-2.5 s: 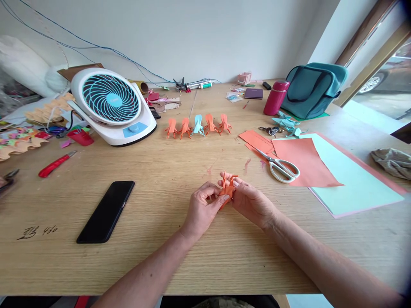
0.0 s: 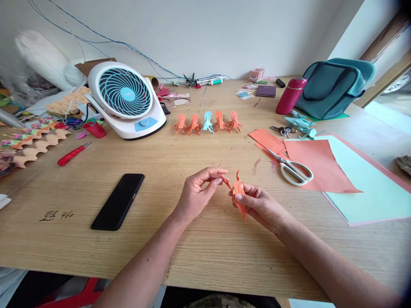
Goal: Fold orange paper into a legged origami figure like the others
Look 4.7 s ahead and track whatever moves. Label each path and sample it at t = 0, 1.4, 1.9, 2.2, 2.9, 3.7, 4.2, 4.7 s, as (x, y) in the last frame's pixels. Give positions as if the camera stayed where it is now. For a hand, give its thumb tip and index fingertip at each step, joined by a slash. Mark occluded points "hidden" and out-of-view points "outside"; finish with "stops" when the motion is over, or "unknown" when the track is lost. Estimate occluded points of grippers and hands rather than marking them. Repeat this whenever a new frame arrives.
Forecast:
orange origami figure: (239, 195) (238, 195) (236, 193) (236, 193) (234, 197) (232, 191) (221, 186) (225, 194)
left hand: (222, 179)/(227, 173) (230, 185)/(228, 191) (231, 184)/(233, 184) (232, 184)/(233, 188) (231, 185)/(234, 184) (234, 188)/(240, 180) (229, 180)/(239, 184) (238, 187)/(243, 200)
right hand: (235, 196)/(232, 195) (235, 198)/(233, 199) (233, 193)/(235, 197) (233, 193)/(233, 197) (232, 199)/(231, 202) (232, 195)/(226, 196) (239, 186)/(237, 186) (241, 184)/(237, 185)

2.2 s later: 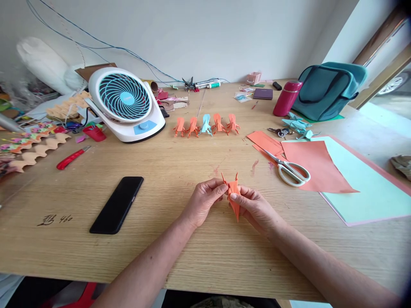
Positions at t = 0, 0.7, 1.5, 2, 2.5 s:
orange origami figure: (234, 195) (232, 198) (230, 193) (220, 188) (223, 195)
left hand: (230, 185)/(231, 189) (229, 186)/(232, 185) (232, 189)/(238, 182) (227, 182)/(237, 186) (236, 189)/(241, 201)
right hand: (231, 195)/(231, 199) (230, 201)/(229, 204) (230, 196)/(224, 198) (237, 188)/(235, 187) (238, 185)/(235, 187)

